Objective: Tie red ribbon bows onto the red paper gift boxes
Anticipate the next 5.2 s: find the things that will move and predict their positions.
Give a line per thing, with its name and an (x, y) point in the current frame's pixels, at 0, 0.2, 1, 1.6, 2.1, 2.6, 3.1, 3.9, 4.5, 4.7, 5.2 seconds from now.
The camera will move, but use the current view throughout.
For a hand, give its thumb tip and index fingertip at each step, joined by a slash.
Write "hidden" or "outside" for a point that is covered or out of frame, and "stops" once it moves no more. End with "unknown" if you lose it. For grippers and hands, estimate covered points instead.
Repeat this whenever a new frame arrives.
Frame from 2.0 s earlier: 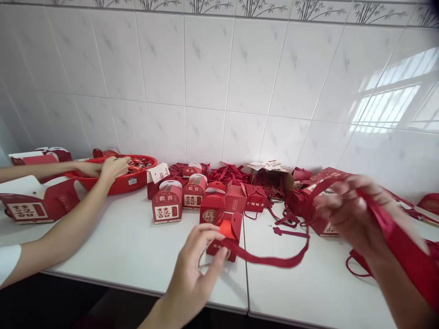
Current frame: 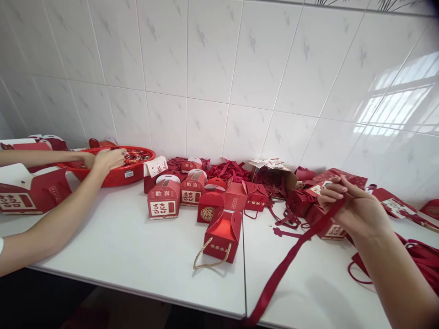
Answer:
red gift box with gold rope handle: (222, 237) (222, 237) (227, 259) (229, 280) (228, 277) (221, 279) (232, 290) (235, 293) (241, 273) stops
red satin ribbon: (285, 263) (287, 267) (270, 277) (272, 292) (260, 279) (245, 254) (231, 275) (224, 263) (209, 251) (229, 258) (237, 255)
left hand: (168, 269)/(178, 275) (196, 254)/(191, 246) (221, 234)/(222, 221) (225, 254)/(234, 253) (226, 238)/(234, 237) (210, 240)/(210, 236) (208, 238)/(209, 236) (211, 237)/(213, 258) (165, 249)/(158, 254) (198, 241)/(197, 243) (197, 256)/(194, 261)
right hand: (333, 179)/(338, 184) (274, 207)/(275, 219) (241, 240)/(250, 258) (240, 258)/(256, 272) (240, 243)/(236, 239) (294, 222)/(289, 234) (224, 251)/(223, 261) (223, 249)/(221, 259) (263, 253)/(261, 249) (254, 270)/(259, 280) (268, 252)/(271, 257)

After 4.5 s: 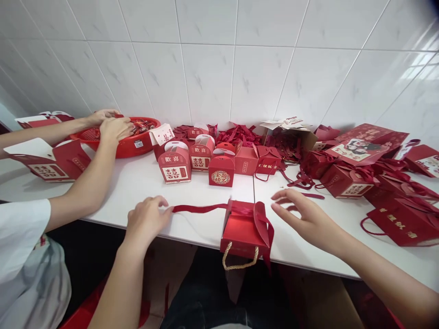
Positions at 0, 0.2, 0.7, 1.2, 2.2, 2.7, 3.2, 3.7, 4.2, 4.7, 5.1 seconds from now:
red satin ribbon: (219, 207) (238, 212) (245, 209) (257, 208) (247, 203) (262, 199) (270, 207) (273, 207) (278, 202) (268, 201) (262, 200)
left hand: (179, 206)/(173, 210) (207, 198)/(206, 200) (208, 210)/(206, 215) (217, 225)/(223, 222) (210, 207)/(211, 205) (210, 155)/(211, 151) (245, 106)/(257, 106) (247, 108)/(257, 113) (291, 125)/(274, 118) (260, 155)/(269, 138) (254, 149)/(261, 135)
right hand: (271, 206)/(270, 203) (262, 221)/(267, 229) (276, 206)/(280, 210) (272, 219)/(268, 224) (288, 199)/(285, 197) (321, 160)/(312, 152) (308, 126)/(296, 129) (331, 116)/(317, 116) (291, 129)/(276, 134) (281, 151)/(264, 159) (281, 174)/(260, 163)

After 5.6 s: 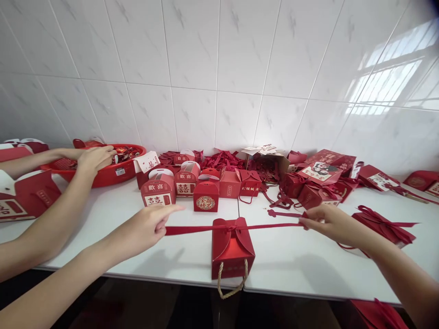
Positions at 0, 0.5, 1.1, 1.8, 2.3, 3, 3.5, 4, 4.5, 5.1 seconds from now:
red gift box with gold rope handle: (232, 249) (232, 249) (232, 249) (232, 249) (232, 249) (232, 249) (270, 252) (295, 208) (324, 195) (329, 200)
red satin ribbon: (233, 228) (233, 232) (231, 236) (234, 234) (235, 234) (236, 242) (262, 226) (295, 195) (312, 192) (334, 188)
left hand: (166, 223)/(176, 206) (219, 230)/(213, 225) (212, 225)/(207, 235) (225, 236)/(235, 238) (232, 233)/(234, 241) (217, 233)/(209, 240) (230, 238)/(232, 224) (218, 240)/(227, 233) stops
right hand: (299, 222)/(309, 234) (257, 219)/(253, 203) (262, 244)/(276, 249) (233, 238)/(236, 243) (243, 244)/(242, 241) (262, 248)/(267, 249) (273, 266)/(257, 236) (295, 203)/(294, 191) (316, 188)/(325, 181) (263, 207)/(257, 202)

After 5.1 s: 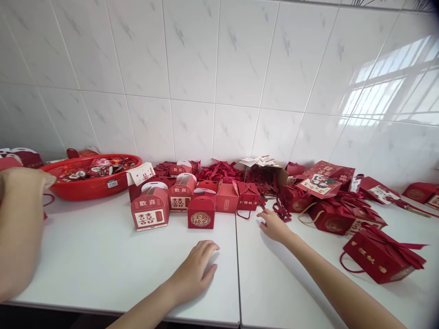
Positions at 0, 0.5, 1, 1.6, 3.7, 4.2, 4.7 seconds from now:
red gift box with round gold emblem: (201, 212) (201, 212) (201, 212) (201, 212) (219, 220) (220, 217) (222, 259)
red satin ribbon: hidden hidden hidden hidden hidden (327, 138) (231, 218)
left hand: (213, 265)/(220, 253) (212, 264)/(218, 249) (212, 264)/(219, 249) (193, 233)/(179, 216) (221, 222)/(217, 208) (213, 220)/(212, 219) (218, 245)/(222, 228)
right hand: (263, 222)/(256, 217) (279, 224)/(271, 223) (292, 215)/(288, 210) (221, 209)/(217, 205) unknown

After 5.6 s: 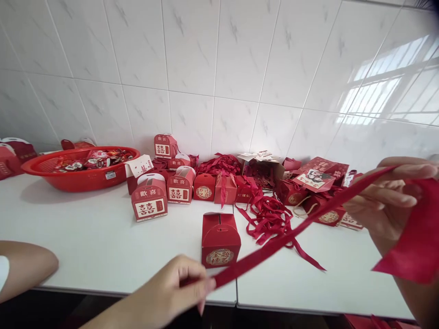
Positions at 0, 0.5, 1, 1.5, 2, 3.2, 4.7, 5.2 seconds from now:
red gift box with round gold emblem: (221, 241) (221, 241) (221, 241) (220, 246) (221, 261) (217, 255) (222, 259) (223, 261)
red satin ribbon: (295, 232) (308, 245) (332, 228) (268, 261) (258, 274) hidden (245, 254) (244, 244)
right hand: (390, 163)/(368, 184) (335, 165)/(337, 163) (341, 165)/(353, 163) (258, 222)/(263, 249) (246, 250)/(254, 273) unknown

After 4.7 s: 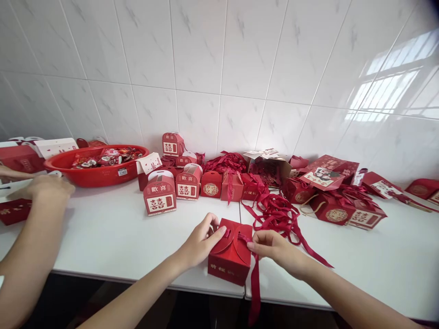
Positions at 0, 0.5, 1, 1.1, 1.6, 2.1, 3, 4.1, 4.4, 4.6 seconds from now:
red satin ribbon: (252, 249) (252, 239) (248, 237) (248, 235) (248, 236) (249, 228) (247, 230) stops
left hand: (225, 225)/(220, 231) (204, 227)/(202, 230) (207, 230)/(208, 216) (201, 221)/(204, 212) (183, 210)/(187, 207) (198, 173)/(201, 172) (205, 166)/(199, 165) (255, 177)/(237, 177) (250, 186)/(235, 177) (248, 191)/(239, 179)
right hand: (248, 244)/(259, 252) (264, 246)/(274, 247) (260, 257)/(257, 238) (269, 240)/(267, 226) (274, 237)/(272, 231) (294, 194)/(289, 186) (283, 172)/(276, 175) (251, 182)/(251, 191) (251, 179)/(248, 196) (252, 179)/(252, 193)

